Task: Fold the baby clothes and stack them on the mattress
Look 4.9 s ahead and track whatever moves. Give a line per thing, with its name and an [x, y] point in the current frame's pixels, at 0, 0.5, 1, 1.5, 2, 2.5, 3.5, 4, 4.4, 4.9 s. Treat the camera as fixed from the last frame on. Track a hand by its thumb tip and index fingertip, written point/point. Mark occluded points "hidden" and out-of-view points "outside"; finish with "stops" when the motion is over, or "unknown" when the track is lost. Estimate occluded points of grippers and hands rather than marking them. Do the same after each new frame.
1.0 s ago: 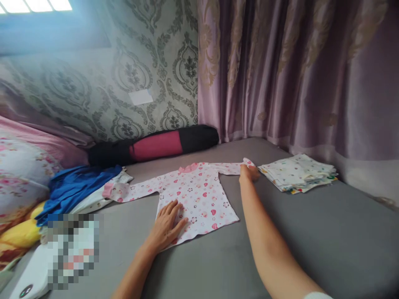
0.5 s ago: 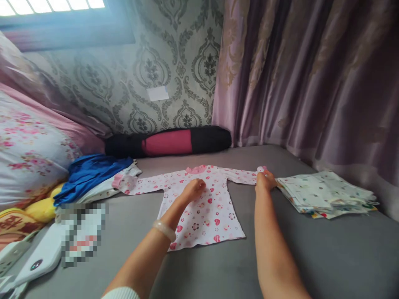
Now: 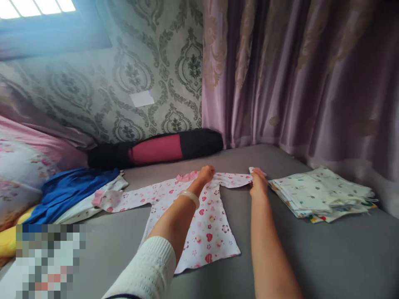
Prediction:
pink patterned long-sleeve baby shirt: [195, 213] [191, 216] [189, 216] [189, 216] [187, 218] [188, 217] [186, 219] [190, 219] stops
left hand: [212, 173]/[215, 173] [211, 171]/[213, 170] [218, 184]/[217, 179] [223, 191]/[219, 176] [195, 188]/[191, 178] [170, 192]/[168, 183] [177, 191]/[176, 182] [179, 195]/[177, 189] [177, 197]/[173, 189] [175, 198]/[170, 189]
right hand: [250, 172]/[251, 170] [253, 165]/[258, 161] [246, 161]/[252, 152] [217, 158]/[220, 146] [200, 167]/[202, 155] [183, 206]/[173, 204] [184, 186]/[186, 178] [200, 181]/[207, 173] stops

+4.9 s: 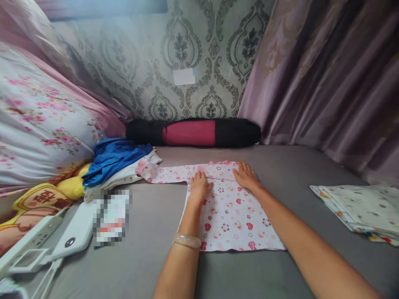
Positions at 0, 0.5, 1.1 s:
left hand: [211, 183]/[205, 174] [209, 179]/[206, 173] [189, 170]/[186, 165]
right hand: [235, 169]/[240, 163] [224, 174]/[230, 168] [198, 178]/[202, 169]

